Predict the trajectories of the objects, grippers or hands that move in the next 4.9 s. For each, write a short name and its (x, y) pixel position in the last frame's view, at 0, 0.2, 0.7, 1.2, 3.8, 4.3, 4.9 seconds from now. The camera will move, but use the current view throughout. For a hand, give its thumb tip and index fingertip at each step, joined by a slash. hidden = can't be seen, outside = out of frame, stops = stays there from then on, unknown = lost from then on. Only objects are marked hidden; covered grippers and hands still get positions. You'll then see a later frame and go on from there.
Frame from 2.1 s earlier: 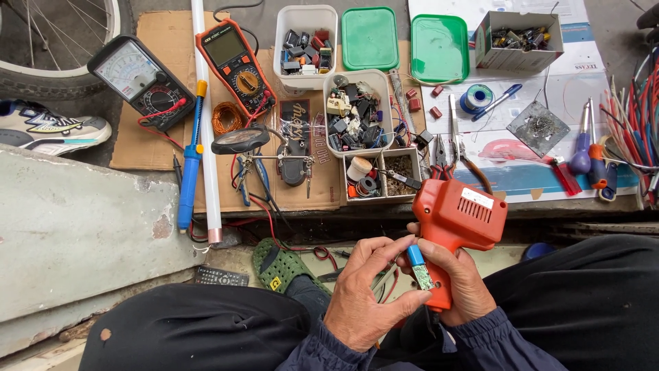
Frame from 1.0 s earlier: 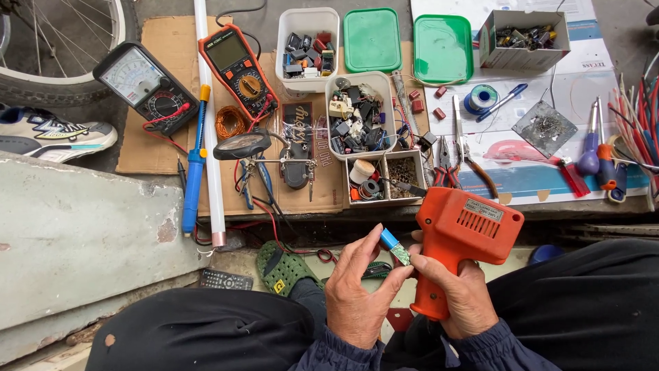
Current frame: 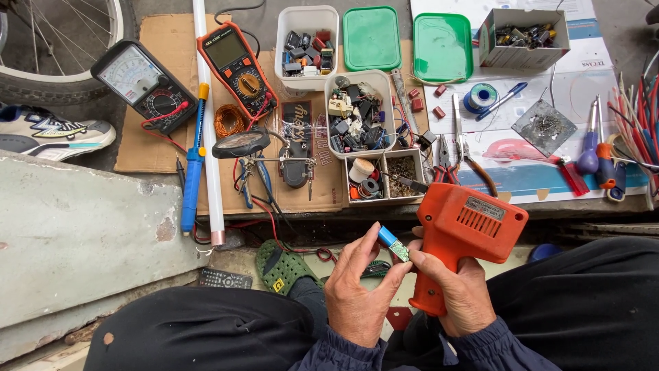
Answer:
orange soldering gun: (463, 231) (466, 231) (489, 257) (488, 264) (623, 116) (460, 51) (483, 146)
small green circuit board with blue capacitor: (394, 245) (394, 243) (397, 249) (399, 248) hidden hidden (391, 227)
right hand: (415, 251)/(425, 224) (417, 251)/(426, 225) (424, 263)/(426, 257) (425, 268)/(424, 254) (581, 116)/(564, 125) (431, 74)/(428, 88) (445, 166)/(450, 171)

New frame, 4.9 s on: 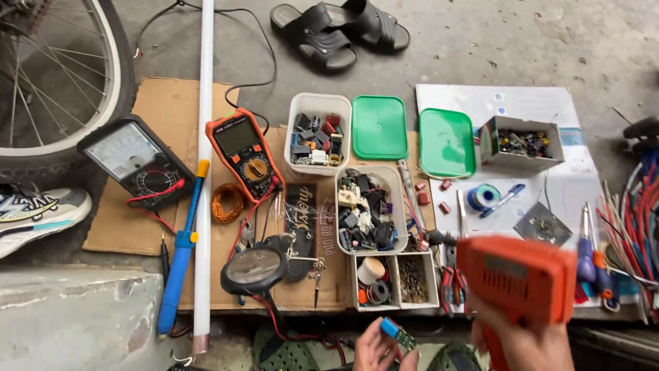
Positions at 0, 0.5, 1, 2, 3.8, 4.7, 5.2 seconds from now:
orange soldering gun: (512, 283) (460, 302) (473, 307) (477, 307) (612, 271) (626, 287) outside
small green circuit board with blue capacitor: (397, 334) (399, 340) (405, 342) (410, 341) hidden hidden (420, 324)
left hand: (417, 350)/(380, 321) (417, 356)/(378, 325) (422, 361)/(385, 326) (427, 361)/(390, 326) unknown
right hand: (471, 298)/(476, 302) (438, 320)/(444, 341) (447, 327)/(449, 352) (451, 326)/(452, 349) (576, 263)/(570, 267) (591, 278)/(580, 278) outside/(608, 364)

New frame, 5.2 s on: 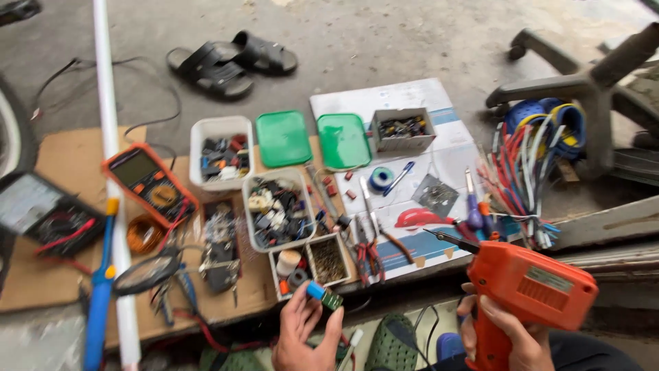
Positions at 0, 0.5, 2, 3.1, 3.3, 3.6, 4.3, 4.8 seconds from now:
orange soldering gun: (523, 293) (446, 343) (429, 333) (438, 340) (435, 339) stops
small green circuit board with blue capacitor: (324, 296) (313, 303) (318, 306) stops
left hand: (341, 311)/(305, 286) (329, 322)/(296, 293) stops
right hand: (486, 296)/(468, 284) (406, 358)/(401, 349) (394, 353)/(393, 359) (398, 354)/(398, 355) stops

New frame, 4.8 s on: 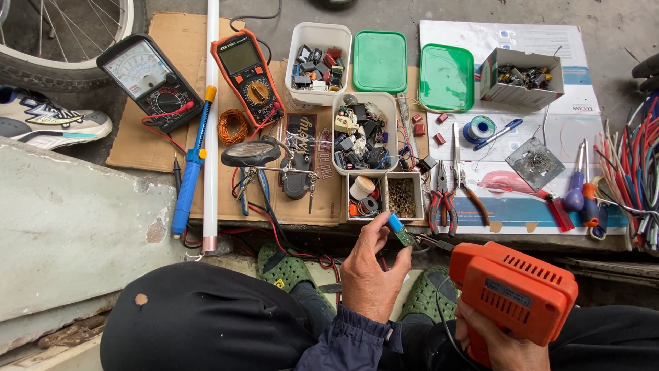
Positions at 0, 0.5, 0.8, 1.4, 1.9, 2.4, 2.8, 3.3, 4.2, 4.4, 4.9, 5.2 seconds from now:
orange soldering gun: (507, 295) (551, 296) (653, 222) (608, 175) (588, 183) (445, 208) (442, 208) (493, 287) (492, 281) (494, 281) (504, 290) (514, 292)
small green circuit board with blue capacitor: (399, 230) (401, 229) (407, 236) (405, 242) (388, 228) (347, 229) (348, 228) (377, 230) (379, 231) (381, 232) stops
left hand: (408, 251)/(389, 215) (408, 251)/(388, 214) (415, 258)/(393, 217) (419, 257)/(388, 224) (402, 239)/(372, 224) (331, 243)/(362, 226) (327, 241)/(370, 225) (359, 236)/(385, 233) (361, 235)/(388, 234) (365, 236)/(389, 234) (370, 242)/(384, 234) (372, 243)/(382, 231)
right hand: (464, 300)/(463, 297) (490, 288)/(527, 254) (590, 216)/(578, 227) (565, 181)/(556, 192) (543, 190)/(532, 200) (420, 226)/(425, 258) (419, 226)/(420, 255) (448, 302)/(453, 278) (446, 294)/(452, 270) (445, 290)/(450, 270) (452, 295)/(456, 280) (462, 300)/(469, 274)

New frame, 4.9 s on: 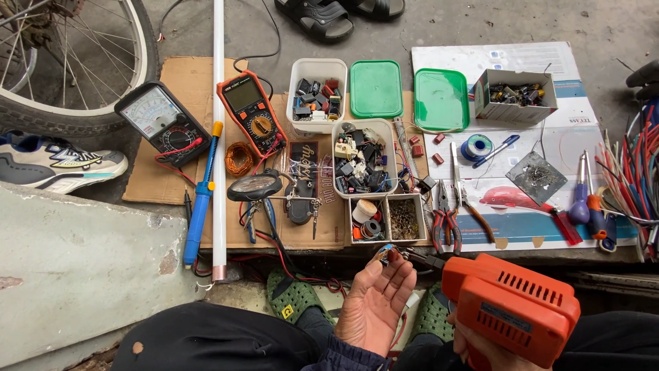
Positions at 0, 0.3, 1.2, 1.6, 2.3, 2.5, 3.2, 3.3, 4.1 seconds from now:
orange soldering gun: (508, 309) (517, 312) (543, 292) (569, 257) (520, 223) stops
small green circuit board with blue capacitor: (386, 254) (388, 253) (395, 257) (398, 259) (406, 256) (407, 258) (387, 273) (379, 276) (375, 279)
left hand: (373, 265)/(387, 256) (375, 266)/(385, 253) (392, 273)/(389, 246) (398, 274)/(391, 251) (419, 276)/(387, 238) (420, 277)/(387, 240) (399, 290)/(369, 257) (390, 293)/(360, 260) (385, 298)/(356, 269)
right hand: (458, 316)/(462, 300) (468, 321)/(473, 293) (495, 294)/(485, 291) (545, 245)/(518, 253) (607, 232)/(610, 223) unknown

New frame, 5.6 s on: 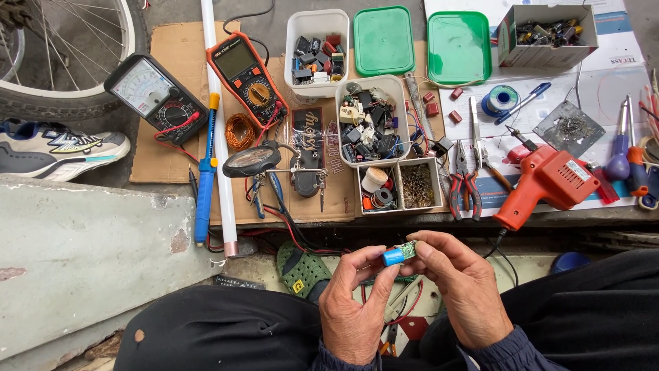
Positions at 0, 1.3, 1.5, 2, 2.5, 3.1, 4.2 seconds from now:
small green circuit board with blue capacitor: (401, 254) (400, 257) (399, 257) (399, 257) (400, 255) (397, 246) (433, 230)
left hand: (394, 268)/(382, 253) (398, 271)/(392, 251) (399, 270)/(391, 252) (398, 271)/(391, 252) (398, 270)/(392, 251) (391, 248)/(384, 232) (450, 245)/(419, 210)
right hand: (421, 248)/(408, 238) (421, 248)/(412, 239) (421, 248)/(413, 239) (419, 249)/(412, 239) (422, 249)/(414, 239) (413, 251)/(407, 258) (520, 191)/(523, 204)

